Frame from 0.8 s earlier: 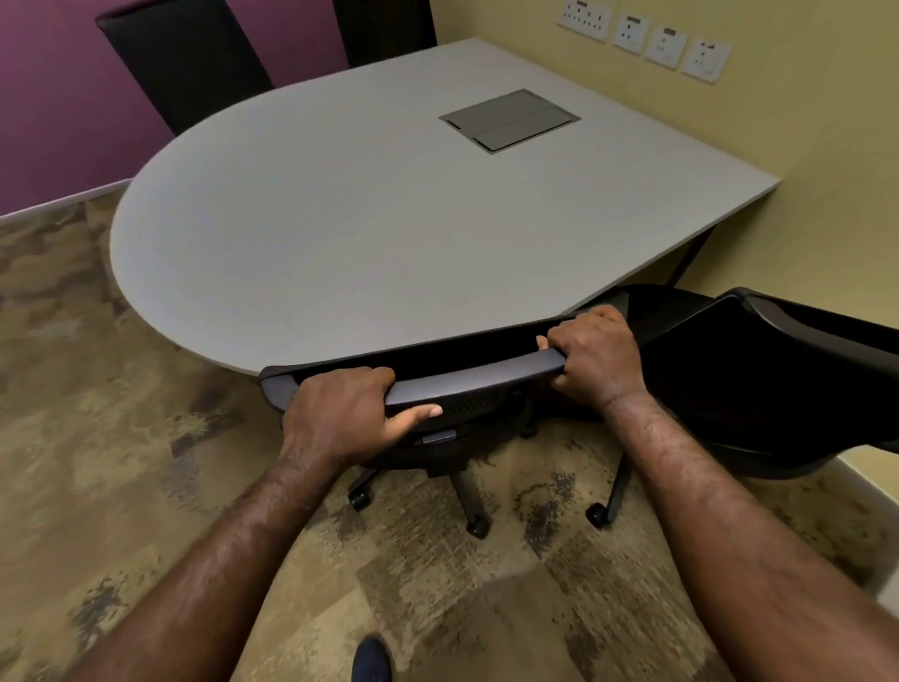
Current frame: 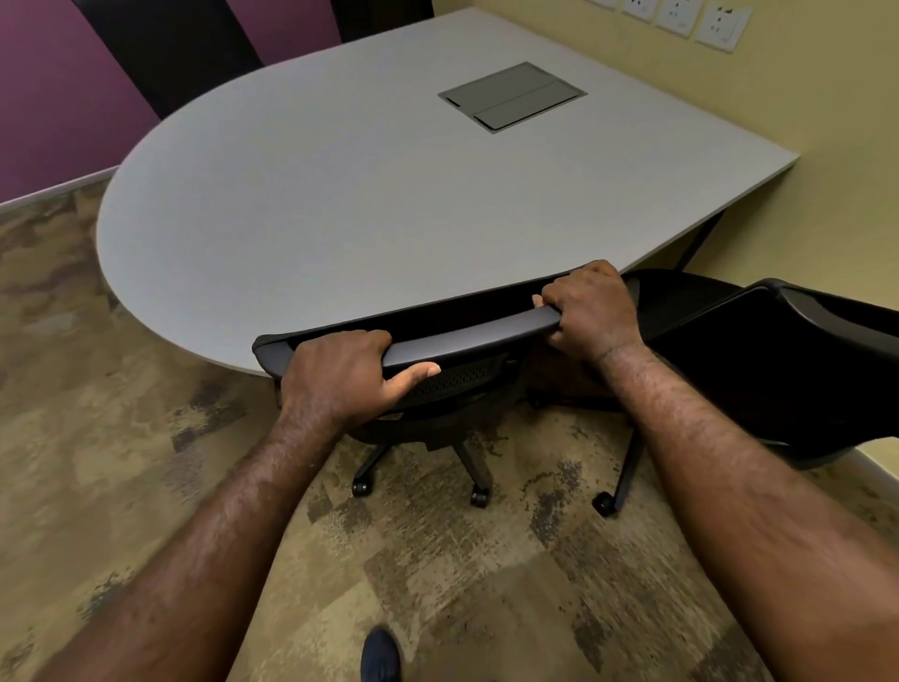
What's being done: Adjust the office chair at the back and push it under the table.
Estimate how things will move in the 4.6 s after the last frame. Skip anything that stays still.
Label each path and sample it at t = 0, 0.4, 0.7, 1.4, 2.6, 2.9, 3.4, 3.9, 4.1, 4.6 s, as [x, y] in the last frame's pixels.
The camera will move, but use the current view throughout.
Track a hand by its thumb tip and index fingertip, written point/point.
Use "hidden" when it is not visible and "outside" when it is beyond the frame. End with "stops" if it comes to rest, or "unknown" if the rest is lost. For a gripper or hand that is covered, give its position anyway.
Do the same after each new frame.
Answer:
black wheeled office chair: [438, 380] [437, 381] [440, 385] [456, 371] stops
black wheeled office chair: [773, 377] [773, 377] [773, 377] [773, 377] [773, 377] [795, 400] [784, 394] [787, 374] [779, 356] [760, 320]
left hand: [438, 367]/[378, 367] [425, 368]/[367, 370] [422, 374]/[382, 351] [548, 339]/[523, 248] outside outside outside/[897, 361] outside outside outside
right hand: [550, 325]/[555, 319] [544, 332]/[543, 318] [520, 354]/[536, 287] [737, 362]/[854, 295] outside outside outside outside outside outside

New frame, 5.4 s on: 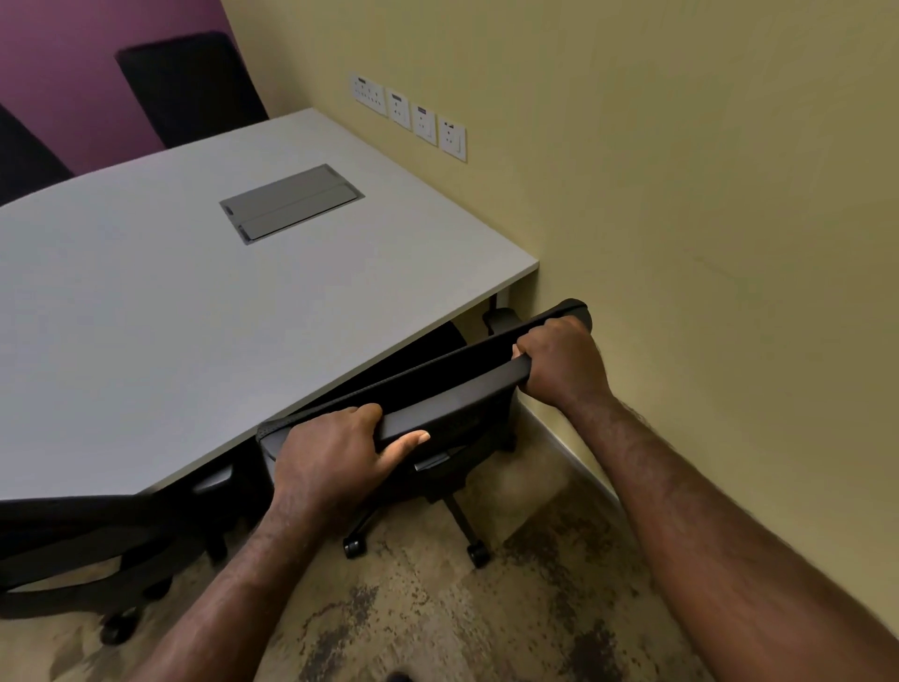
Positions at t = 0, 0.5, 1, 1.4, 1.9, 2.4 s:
black wheeled office chair: [428, 429] [429, 408] [424, 392] [422, 374] [414, 363] [412, 355]
left hand: [425, 434]/[371, 445] [427, 394]/[376, 408] [425, 367]/[374, 383] [416, 337]/[369, 356] [406, 318]/[361, 338] [404, 312]/[364, 326]
right hand: [534, 381]/[531, 372] [526, 352]/[523, 343] [518, 328]/[510, 323] [499, 300]/[497, 297] [485, 281]/[483, 281] [457, 292]/[466, 263]

